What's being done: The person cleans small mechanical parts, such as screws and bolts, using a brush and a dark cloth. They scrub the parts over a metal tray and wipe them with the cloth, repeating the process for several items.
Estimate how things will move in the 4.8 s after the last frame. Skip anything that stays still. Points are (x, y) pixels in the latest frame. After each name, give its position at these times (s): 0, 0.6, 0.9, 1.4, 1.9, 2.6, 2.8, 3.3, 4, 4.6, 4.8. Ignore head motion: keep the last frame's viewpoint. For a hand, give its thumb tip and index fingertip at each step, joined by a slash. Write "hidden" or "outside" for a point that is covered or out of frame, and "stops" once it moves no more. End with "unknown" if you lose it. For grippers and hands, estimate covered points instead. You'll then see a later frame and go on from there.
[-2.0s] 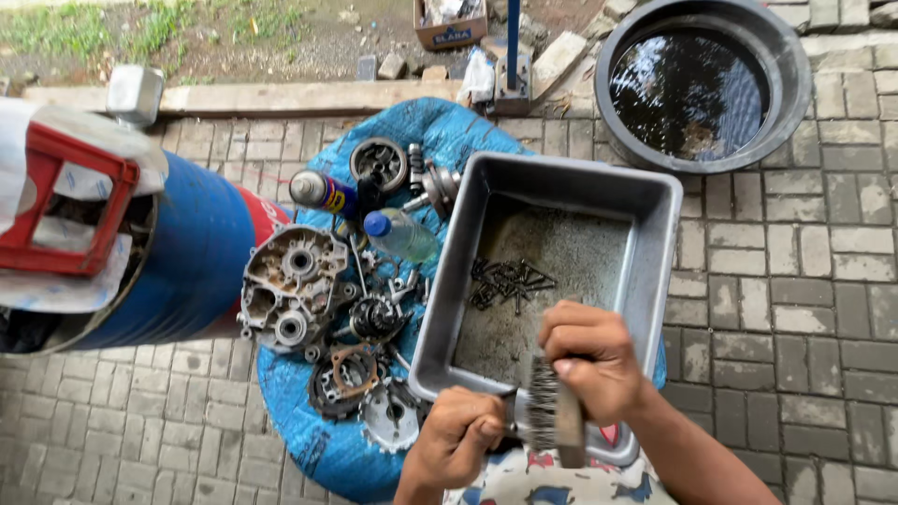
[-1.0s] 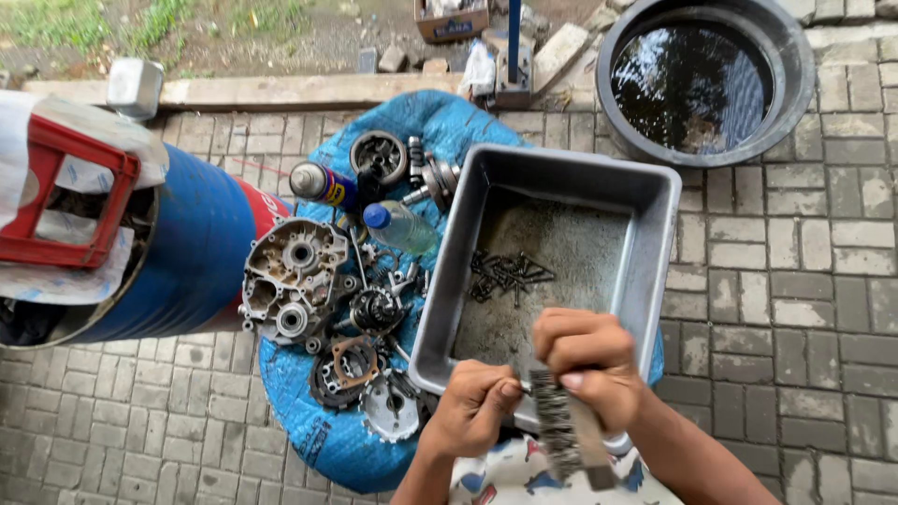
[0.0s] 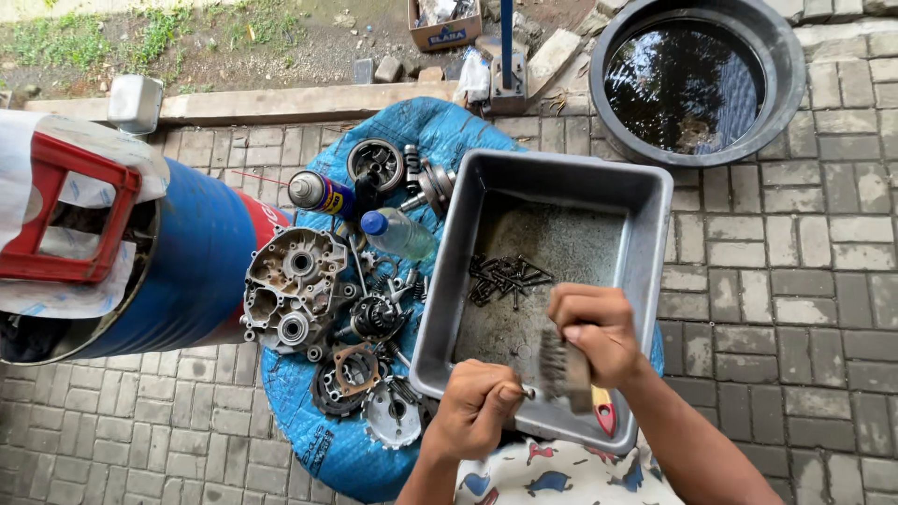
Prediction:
wooden wire brush: (567, 368) (553, 334) (558, 362) (549, 317) (504, 288) stops
dark cloth: hidden hidden (480, 417) (480, 417) (500, 433) (536, 404) (539, 415) (558, 412) (573, 406) (493, 448) (461, 468)
long metal bolt: (525, 391) (520, 412) (449, 351) (447, 356) (452, 394) (497, 432) (502, 428) (525, 418) hidden hidden hidden
left hand: (514, 385)/(502, 415) (506, 409)/(504, 438) (440, 353)/(456, 367) (448, 360)/(456, 351) (444, 400)/(461, 395) (492, 438)/(500, 433) (500, 441)/(504, 437) (528, 428)/(526, 418) (556, 450)/(550, 442) (462, 482)/(451, 439) (407, 497)/(429, 471)
right hand: (570, 331)/(575, 340) (560, 297)/(566, 312) (533, 337)/(549, 345) (477, 440)/(483, 391) (541, 397)/(530, 394) (529, 345)/(518, 337) (558, 403)/(547, 364) (563, 372)/(545, 369) (574, 374)/(565, 364) (501, 425)/(499, 412) (462, 458)/(467, 449)

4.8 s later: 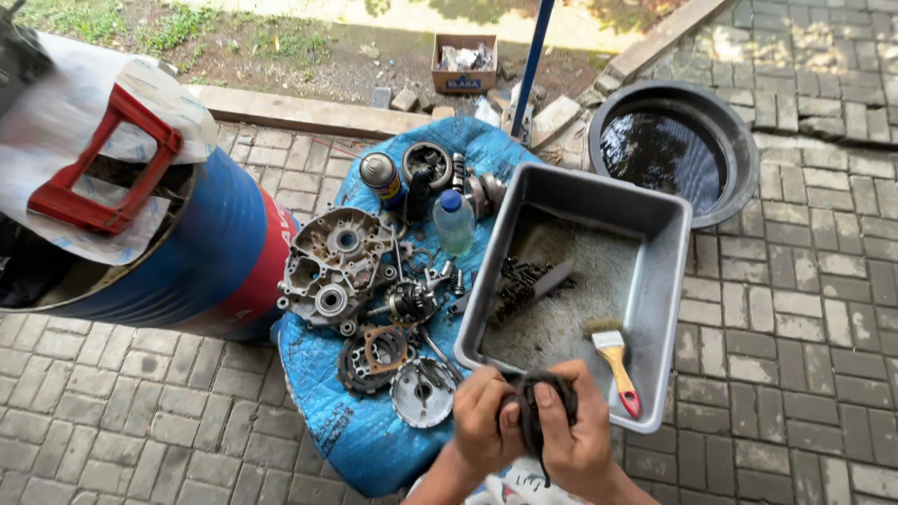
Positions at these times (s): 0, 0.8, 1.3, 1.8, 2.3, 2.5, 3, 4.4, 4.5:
dark cloth: (540, 404) (467, 387) (481, 355) (466, 362) (482, 370) (491, 355) (438, 351) (473, 331) (430, 343)
left hand: (511, 410)/(513, 403) (448, 375)/(460, 367) (444, 365)/(447, 350) (424, 355)/(428, 346) (430, 361)/(441, 351) (416, 355)/(439, 344) (441, 377)/(431, 390) (420, 371)/(423, 384) (423, 374)/(428, 391)
right hand: (547, 391)/(544, 389) (486, 362)/(490, 349) (490, 342)/(493, 334) (462, 367)/(472, 352) (475, 363)/(481, 353) (523, 336)/(514, 322) (444, 374)/(449, 355) (556, 336)/(503, 292) (462, 373)/(426, 352)

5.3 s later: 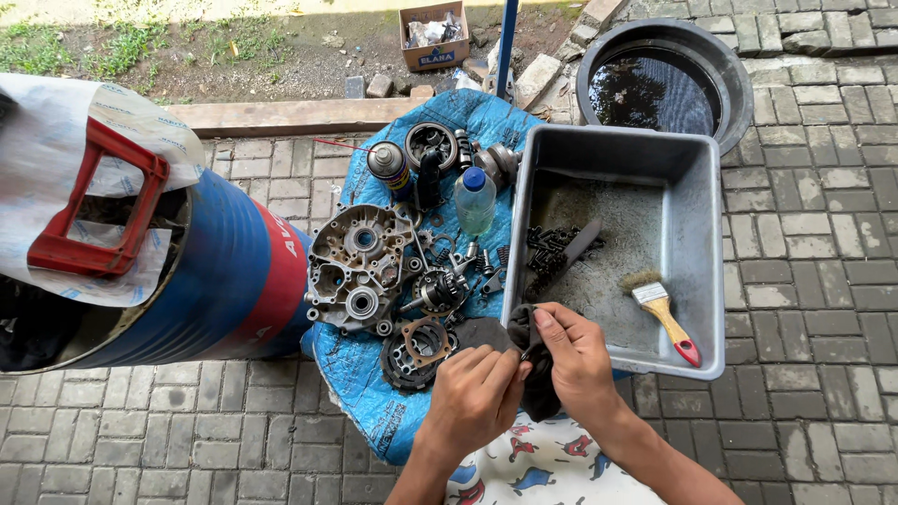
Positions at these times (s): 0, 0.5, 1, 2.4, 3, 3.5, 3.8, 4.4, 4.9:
dark cloth: (522, 351) (505, 350) (536, 339) (508, 341) (491, 344) (500, 342) (514, 345) (509, 358) (523, 360)
long metal bolt: hidden hidden (517, 373) (514, 360) (503, 363) (510, 362) (514, 361) (516, 380) (497, 381)
left hand: (526, 366)/(517, 364) (511, 379)/(498, 398) (506, 391)/(506, 405) (499, 366)/(494, 402) (493, 363)/(479, 397) (498, 367)/(484, 402) (505, 371)/(495, 406) (505, 387)/(495, 421) (490, 400)/(486, 434)
right hand: (540, 314)/(528, 331) (529, 374)/(520, 350) (579, 314)/(556, 308) (543, 345)/(540, 325) (520, 358)/(520, 337) (530, 368)/(528, 360) (552, 347)/(551, 331) (528, 386)/(527, 374) (549, 354)/(549, 342)

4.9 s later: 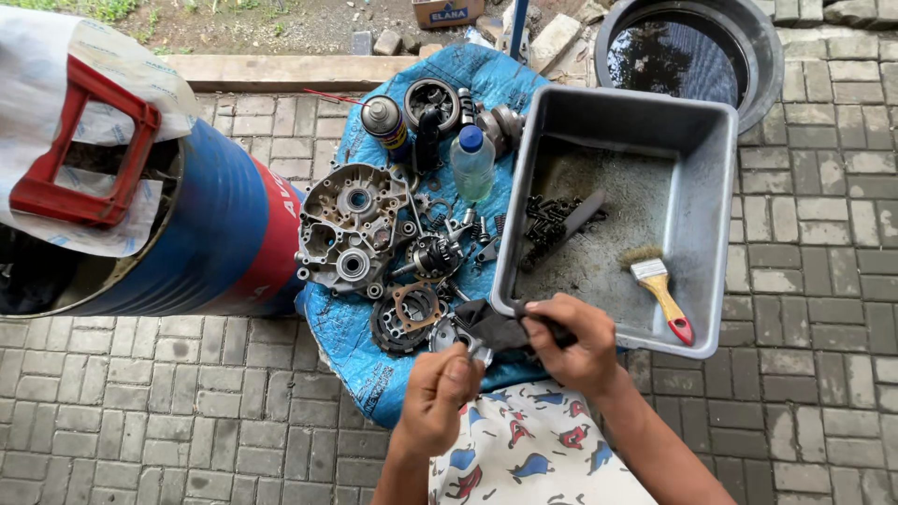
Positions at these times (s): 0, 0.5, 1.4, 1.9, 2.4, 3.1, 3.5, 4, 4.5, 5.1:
wooden wire brush: (567, 227) (567, 227) (567, 227) (567, 227) (567, 227) (567, 227) (568, 211) (620, 228) (577, 154) (567, 206)
dark cloth: (502, 327) (492, 324) (478, 315) stops
long metal bolt: (473, 346) (448, 333) hidden hidden hidden hidden hidden hidden hidden hidden
left hand: (464, 365)/(459, 398) (439, 341)/(446, 330) (456, 354)/(456, 337) (486, 341)/(486, 326) (519, 335)/(514, 320) (571, 266)/(544, 238) (549, 265)/(545, 243) (540, 218)/(538, 211) (554, 239)/(546, 227) (567, 225)/(577, 230)
right hand: (529, 322)/(531, 310) (519, 353)/(512, 347) (510, 419)/(502, 403) (553, 392)/(548, 390) (576, 400)/(564, 390) (723, 264)/(707, 261) (582, 221)/(565, 211) (656, 242)/(662, 236) (600, 171)/(605, 156) (595, 214)/(588, 207)

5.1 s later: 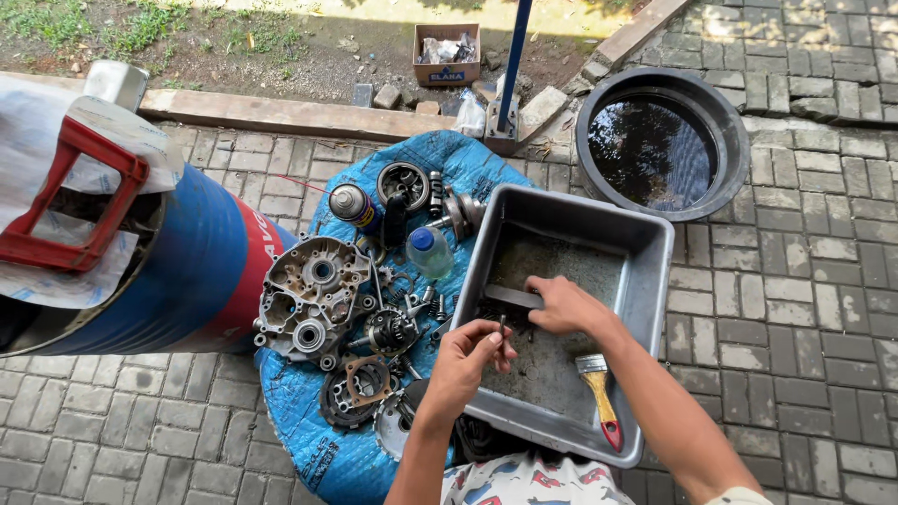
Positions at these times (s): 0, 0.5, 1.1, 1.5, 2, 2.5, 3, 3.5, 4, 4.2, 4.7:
wooden wire brush: (516, 299) (559, 320) (566, 354) (572, 355) (567, 378) (593, 369) (561, 351) (537, 426) (526, 434) (519, 439) (600, 375)
long metal bolt: (502, 327) (513, 332) (542, 355) (544, 353) (543, 373) (548, 367) (533, 355) (531, 359) (521, 363) (518, 363) (512, 364)
left hand: (501, 334)/(510, 337) (509, 336)/(518, 349) (540, 367)/(538, 377) (539, 364)/(538, 373) (548, 374)/(545, 381) (542, 377)/(539, 385) (528, 361)/(530, 366) (517, 358)/(524, 347) (521, 371)/(526, 356) (520, 369)/(529, 361) (514, 373)/(525, 374)
right hand: (538, 313)/(534, 304) (582, 290)/(576, 324) (592, 328)/(585, 345) (601, 332)/(595, 349) (597, 344)/(580, 355) (616, 340)/(598, 349) (590, 325)/(581, 339) (542, 367)/(540, 368) (534, 374)/(536, 372) (524, 379)/(533, 383) (635, 339)/(579, 364)

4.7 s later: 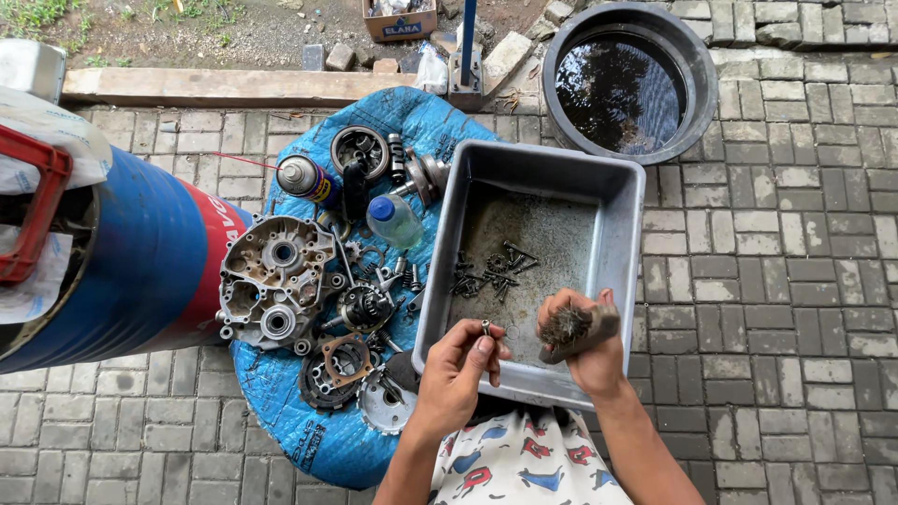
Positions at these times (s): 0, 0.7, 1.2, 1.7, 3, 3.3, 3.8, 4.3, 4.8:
wooden wire brush: (577, 330) (524, 325) (545, 356) (561, 315) (566, 316) (551, 329) (555, 367) (587, 376) (548, 364)
long metal bolt: (485, 330) (499, 330) (508, 332) (517, 342) (514, 359) (509, 367) (515, 375) (513, 363) (508, 363)
left hand: (487, 340)/(500, 339) (498, 342)/(504, 371) (506, 346)/(505, 371) (510, 358)/(509, 362) (502, 360)/(491, 402) (494, 368)/(481, 396) (507, 380)/(487, 398) (503, 369)/(487, 385) (497, 373)/(489, 392)
right hand: (608, 290)/(554, 322) (551, 298)/(543, 313) (580, 332)/(559, 338) (579, 294)/(566, 313) (581, 302)/(569, 315) (557, 296)/(551, 320) (563, 323)/(554, 341) (594, 323)/(575, 348) (558, 324)/(554, 341)

